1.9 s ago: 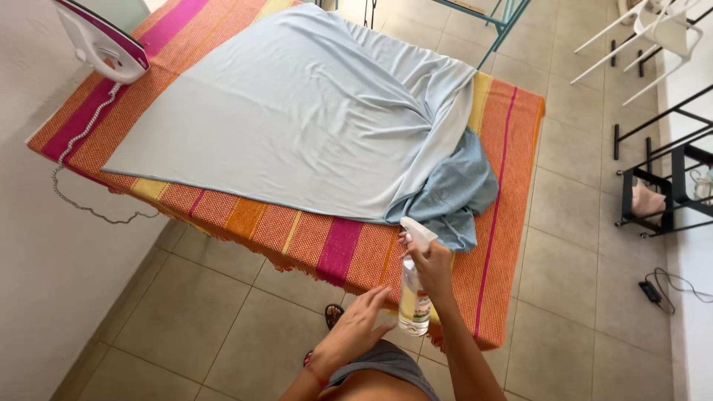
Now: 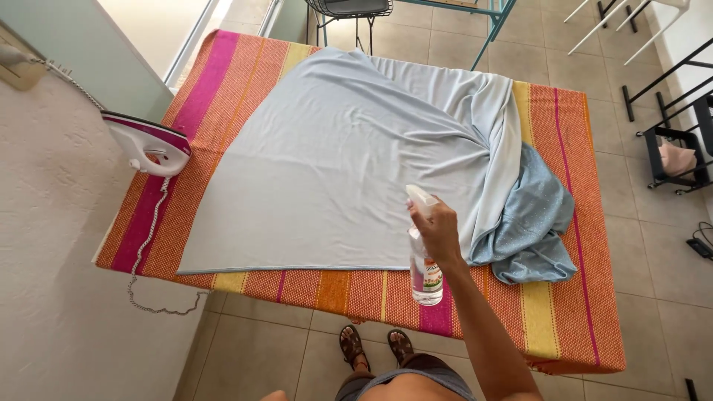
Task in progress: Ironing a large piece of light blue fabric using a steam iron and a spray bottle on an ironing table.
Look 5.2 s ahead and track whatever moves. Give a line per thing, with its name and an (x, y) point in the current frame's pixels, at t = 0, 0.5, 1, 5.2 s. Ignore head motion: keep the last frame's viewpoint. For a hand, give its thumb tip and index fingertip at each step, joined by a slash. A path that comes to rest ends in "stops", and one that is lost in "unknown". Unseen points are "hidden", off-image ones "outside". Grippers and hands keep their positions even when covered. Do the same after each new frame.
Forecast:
clear spray bottle with white trigger: (424, 252) (408, 298) (498, 330) hidden
white and magenta steam iron: (148, 143) (148, 143) (148, 143) (145, 115)
right hand: (401, 206)/(408, 213) (378, 261)/(392, 278) (470, 277)/(476, 291) (127, 143)/(153, 135)

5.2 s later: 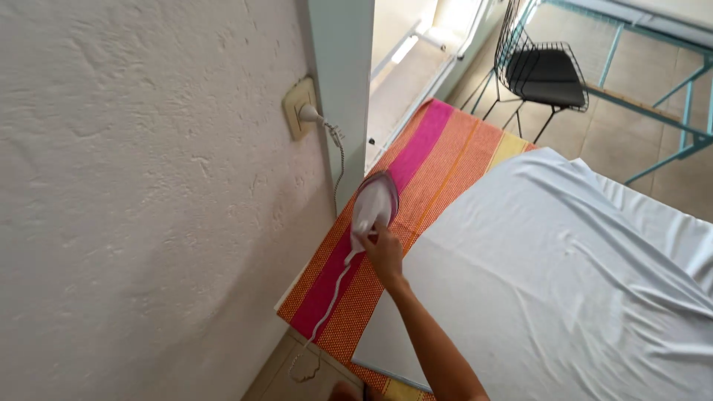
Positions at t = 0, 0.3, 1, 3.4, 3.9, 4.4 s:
white and magenta steam iron: (374, 209) (352, 246) (354, 251) (394, 286) (394, 286) (353, 256)
right hand: (350, 233)/(368, 226) (360, 227)/(357, 239) (360, 280)/(358, 265) unknown

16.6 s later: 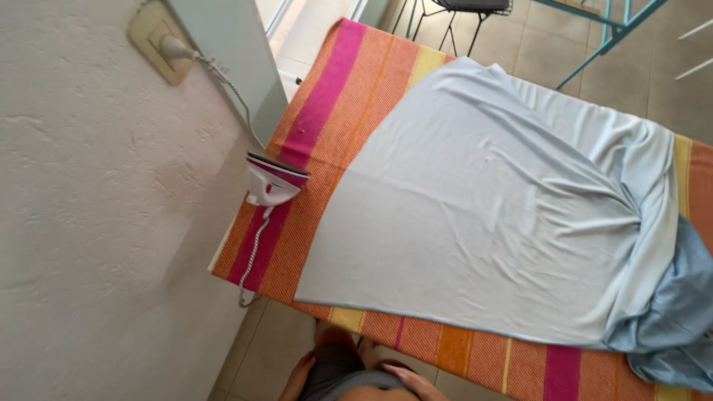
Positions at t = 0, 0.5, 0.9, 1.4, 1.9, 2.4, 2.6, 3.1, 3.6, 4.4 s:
white and magenta steam iron: (274, 182) (271, 177) (275, 174) (370, 224) (365, 214) (347, 219) (346, 221) (349, 226) (325, 248) (376, 241)
left hand: (316, 351)/(315, 346) (251, 292)/(265, 296) (256, 267)/(261, 264) (241, 266)/(219, 291) (261, 263)/(250, 281) (275, 243)/(267, 257) (274, 243)/(267, 259) (274, 245)/(267, 258) (269, 242)/(264, 259) (297, 203)/(300, 188)
right hand: (388, 367)/(371, 363) (246, 207)/(262, 187) (276, 178)/(270, 182) (364, 212)/(375, 223) (356, 209)/(368, 216) (346, 243)/(362, 211) (360, 246)/(359, 199) (339, 217)/(372, 214) (320, 240)/(338, 247) (368, 229)/(377, 247)

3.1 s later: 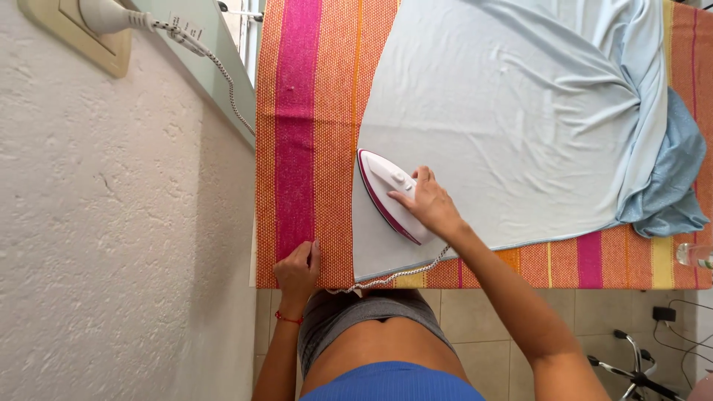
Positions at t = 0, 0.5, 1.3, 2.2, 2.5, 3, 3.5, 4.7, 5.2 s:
white and magenta steam iron: (393, 196) (376, 228) (426, 203) (446, 217) (443, 215) (462, 207) (490, 202) (447, 165) (414, 186)
left hand: (316, 242)/(313, 257) (311, 241)/(311, 259) (343, 196)/(337, 176) (403, 206)/(398, 178) (409, 210)/(408, 183) (407, 211)/(405, 184) (407, 210)/(408, 182) (345, 140)/(337, 115) (341, 140)/(335, 118)
right hand: (387, 194)/(414, 176) (374, 224)/(388, 223) (420, 196)/(429, 210) (448, 208)/(451, 221) (448, 206)/(450, 219) (466, 197)/(465, 210) (491, 191)/(487, 203) (444, 154)/(447, 167) (417, 175)/(421, 187)

